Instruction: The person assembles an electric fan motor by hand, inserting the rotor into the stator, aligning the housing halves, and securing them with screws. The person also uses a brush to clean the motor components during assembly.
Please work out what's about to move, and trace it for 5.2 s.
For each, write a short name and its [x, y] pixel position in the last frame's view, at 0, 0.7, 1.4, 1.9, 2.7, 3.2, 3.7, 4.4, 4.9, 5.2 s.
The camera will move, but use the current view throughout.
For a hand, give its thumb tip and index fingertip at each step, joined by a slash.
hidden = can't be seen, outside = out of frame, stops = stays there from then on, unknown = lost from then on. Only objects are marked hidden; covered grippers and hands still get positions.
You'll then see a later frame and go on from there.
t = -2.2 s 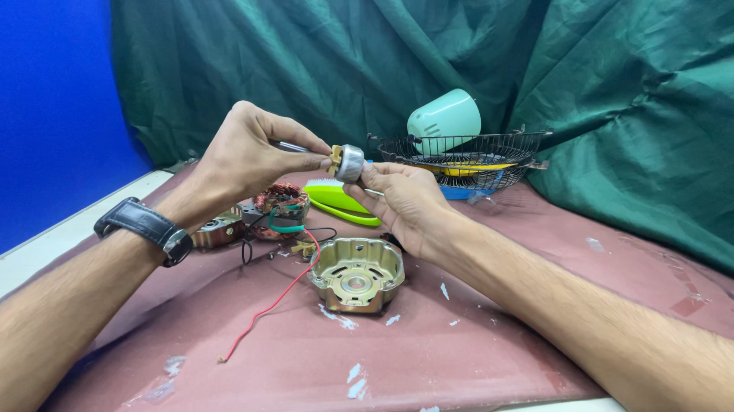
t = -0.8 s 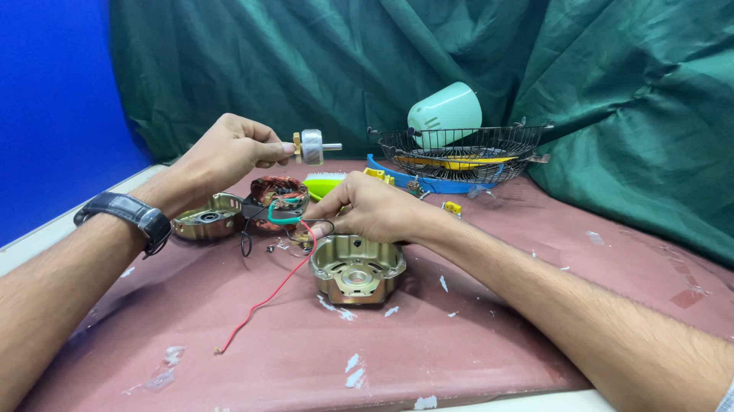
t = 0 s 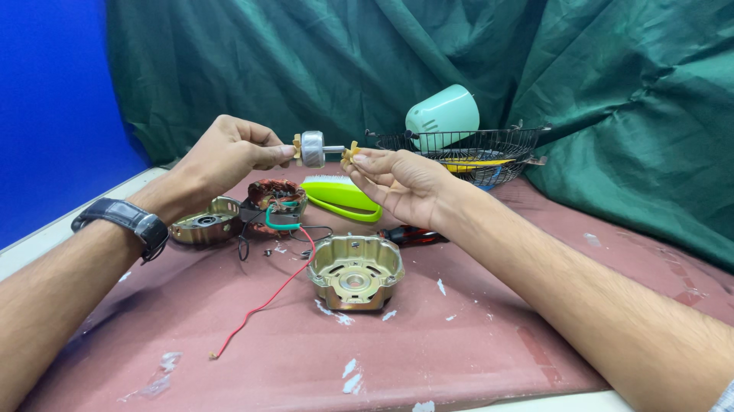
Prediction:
silver rotor with steel shaft: [312, 149] [320, 157] [325, 158] [332, 165] [324, 160] [340, 165] [365, 163] [375, 160] [379, 156] [373, 170]
tan plastic finned spacer: [350, 152] [343, 157] [340, 159] [348, 166] [340, 162] [357, 167] [379, 172] [373, 175] [369, 177] [366, 179]
copper-wound stator with wires: [275, 205] [275, 205] [275, 205] [275, 205] [275, 205] [275, 205] [280, 203] [290, 193] [282, 199] [285, 214]
left hand: [290, 151]/[288, 167] [297, 160]/[292, 173] [302, 161]/[300, 168] [310, 163]/[310, 169] [301, 159]/[301, 161] [285, 148]/[285, 145] [265, 236]/[275, 186] [275, 226]/[291, 174] [279, 213]/[275, 181] [270, 179]/[264, 159]
right hand: [359, 159]/[353, 152] [352, 166]/[350, 156] [345, 166]/[347, 162] [353, 159]/[349, 173] [350, 148]/[347, 165] [336, 171]/[329, 170] [371, 149]/[359, 160] [369, 141]/[364, 167] [376, 138]/[368, 162] [370, 148]/[370, 160]

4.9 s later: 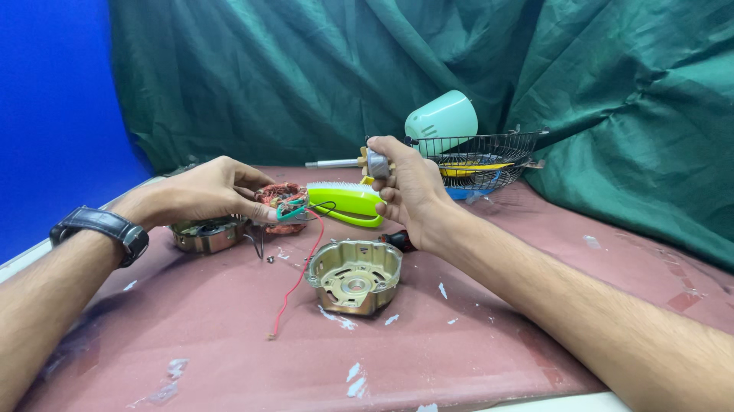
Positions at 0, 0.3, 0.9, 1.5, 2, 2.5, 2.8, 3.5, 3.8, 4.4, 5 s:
silver rotor with steel shaft: [377, 161] [372, 175] [381, 193] [355, 177] [356, 167] [360, 153] [348, 161] [351, 176] stops
tan plastic finned spacer: [367, 183] [365, 184] [371, 204] [354, 194] [355, 185] [354, 173] [343, 178] [345, 193] [343, 189] [345, 198] [343, 190]
copper-wound stator with wires: [281, 206] [284, 220] stops
brass-colored motor housing half: [354, 277] [354, 277] [354, 277] [356, 283] [347, 237] [356, 182] [343, 174] [349, 189] stops
left hand: [279, 219]/[275, 188] [270, 185]/[264, 166] [334, 220]/[313, 230] [311, 308]/[340, 242] [313, 248]/[334, 207] [337, 184]/[339, 162] [327, 160]/[343, 147] [331, 175]/[347, 162] [327, 167]/[353, 163] [326, 175]/[351, 170] [326, 166]/[353, 165]
right hand: [375, 143]/[367, 167] [368, 154]/[369, 165] [383, 158]/[375, 168] [357, 152]/[349, 161] [359, 138]/[353, 140] [364, 129]/[364, 123] [352, 140]/[351, 130] [341, 141]/[352, 154] [365, 124]/[347, 128] [356, 125]/[359, 139] [376, 104]/[340, 126]

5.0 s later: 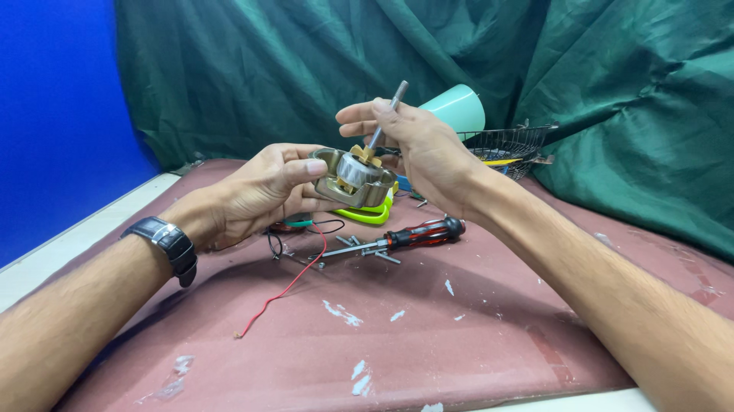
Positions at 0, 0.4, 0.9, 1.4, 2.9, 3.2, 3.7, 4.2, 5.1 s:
silver rotor with steel shaft: [357, 171] [349, 152] [348, 158] [361, 160] [275, 254] [270, 254] [276, 250] [284, 248] [285, 249]
tan plastic finned spacer: [347, 185] [345, 169] hidden hidden hidden hidden [278, 269] [285, 267] [286, 268]
copper-wound stator with wires: [294, 222] [294, 222] [294, 222] [286, 202] [245, 127] [256, 134] [294, 133] [308, 153] [333, 153]
brass-colored motor housing half: [352, 182] [349, 163] [344, 165] [357, 167] [274, 270] [273, 269] [278, 275] stops
left hand: [330, 161]/[357, 160] [323, 146]/[354, 153] [293, 136]/[307, 143] [301, 216]/[287, 182] [226, 90]/[251, 125] [242, 97]/[260, 124] [278, 93]/[304, 131] [312, 109]/[327, 137] [276, 174]/[287, 182]
right hand: [380, 98]/[344, 120] [367, 108]/[337, 130] [341, 186]/[342, 145] [345, 186]/[357, 149] [273, 305]/[287, 241] [268, 309]/[284, 233] [274, 255]/[296, 213] [301, 157]/[322, 136] [339, 123]/[329, 155]

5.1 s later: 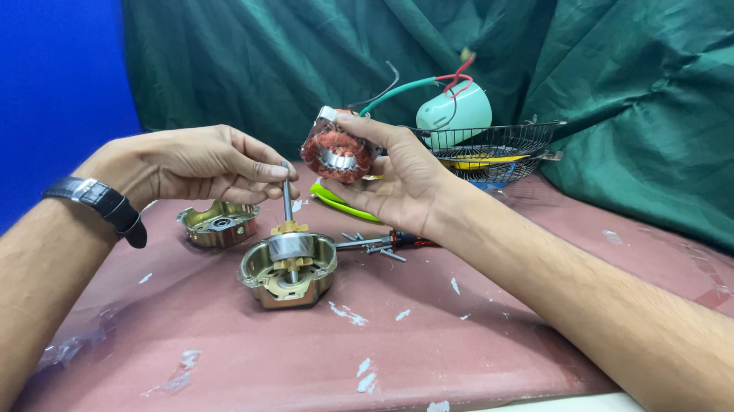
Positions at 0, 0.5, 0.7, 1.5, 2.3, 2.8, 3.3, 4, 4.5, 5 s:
silver rotor with steel shaft: [290, 245] [293, 256] [293, 254] [290, 252] [287, 252] [289, 254] [288, 251] [288, 261] [288, 261] [288, 270]
tan plastic finned spacer: [291, 264] [293, 279] [293, 278] [290, 275] [288, 273] [288, 274] [288, 271] [287, 284] [286, 286] hidden
copper-wound stator with wires: [338, 148] [329, 120] [305, 117] [292, 168] [300, 186] [294, 149] [359, 121] [314, 134] [293, 170] [283, 207]
left hand: [281, 170]/[292, 179] [281, 184]/[297, 189] [286, 185]/[304, 183] [264, 212]/[290, 196] [269, 144]/[303, 201] [256, 197]/[303, 199] [286, 216]/[306, 206] [284, 223]/[303, 218] [271, 226]/[312, 194] [247, 239]/[290, 210]
right hand: [345, 119]/[334, 151] [340, 106]/[323, 110] [321, 124]/[301, 112] [303, 181]/[298, 150] [294, 208]/[309, 169] [299, 159]/[293, 141] [386, 79]/[356, 110] [299, 122]/[304, 124] [293, 209]/[295, 145] [281, 252]/[276, 177]

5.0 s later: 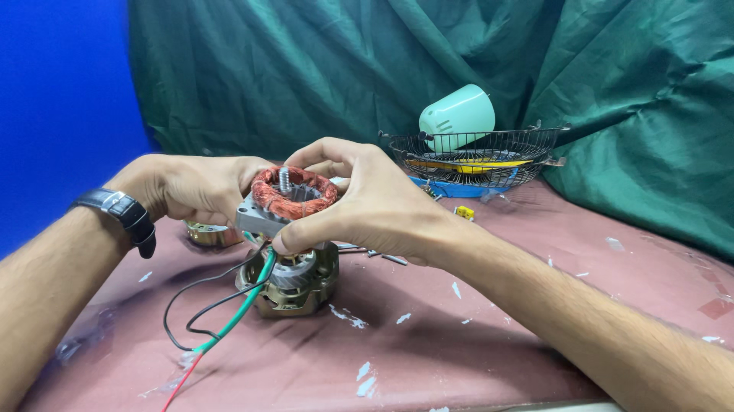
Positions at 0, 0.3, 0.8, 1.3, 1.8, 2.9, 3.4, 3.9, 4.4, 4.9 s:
silver rotor with steel shaft: [294, 269] [294, 273] [301, 264] [297, 265] [294, 241] stops
copper-wound stator with wires: [290, 206] [288, 211] [291, 215] [289, 219] [291, 241] [287, 242] [291, 232] [288, 240] stops
left hand: [253, 238]/[296, 209] [251, 222]/[298, 194] [286, 179]/[303, 177] [281, 169]/[288, 167] [283, 165]/[287, 160] [282, 164]/[293, 159] [271, 166]/[284, 161] [280, 159]/[295, 160] [284, 164]/[296, 157] [276, 159]/[289, 156]
right hand: [288, 250]/[283, 176] [287, 254]/[283, 181] [287, 238]/[287, 198] [288, 251]/[289, 184] [296, 277]/[279, 215] [298, 274]/[288, 210] [299, 261]/[293, 207] [298, 275]/[291, 202] [302, 282]/[297, 225] [305, 274]/[296, 210]

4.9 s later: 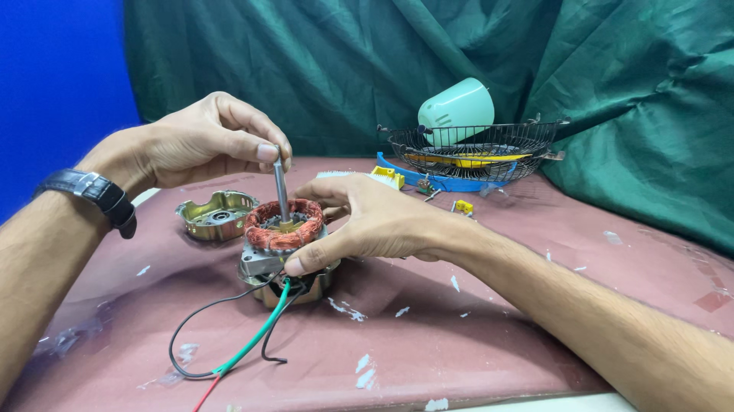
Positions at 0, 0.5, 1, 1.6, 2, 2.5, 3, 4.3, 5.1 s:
silver rotor with steel shaft: [286, 233] [283, 234] [283, 234] [287, 215] [293, 217] [301, 211] [359, 184] hidden hidden
copper-wound stator with wires: [283, 237] [284, 239] [280, 240] [288, 239] [292, 237] [301, 233] [333, 211] [368, 152] [373, 157]
brass-colored motor housing half: [289, 283] [289, 283] [289, 283] [289, 283] [288, 281] [295, 275] [303, 229] [341, 153] [346, 161]
left hand: [269, 155]/[282, 151] [235, 240]/[289, 213] [233, 245]/[275, 213] [234, 244]/[284, 225] [216, 279]/[274, 242] [234, 277]/[270, 243] [286, 209]/[319, 206] [335, 151]/[332, 148] [342, 143]/[365, 125]
right hand: [299, 272]/[290, 207] [295, 281]/[288, 207] [298, 229]/[291, 197] [267, 228]/[273, 212] [273, 228]/[279, 213] [285, 221]/[293, 210] [339, 174]/[321, 182] [371, 144]/[349, 137] [386, 134]/[360, 144]

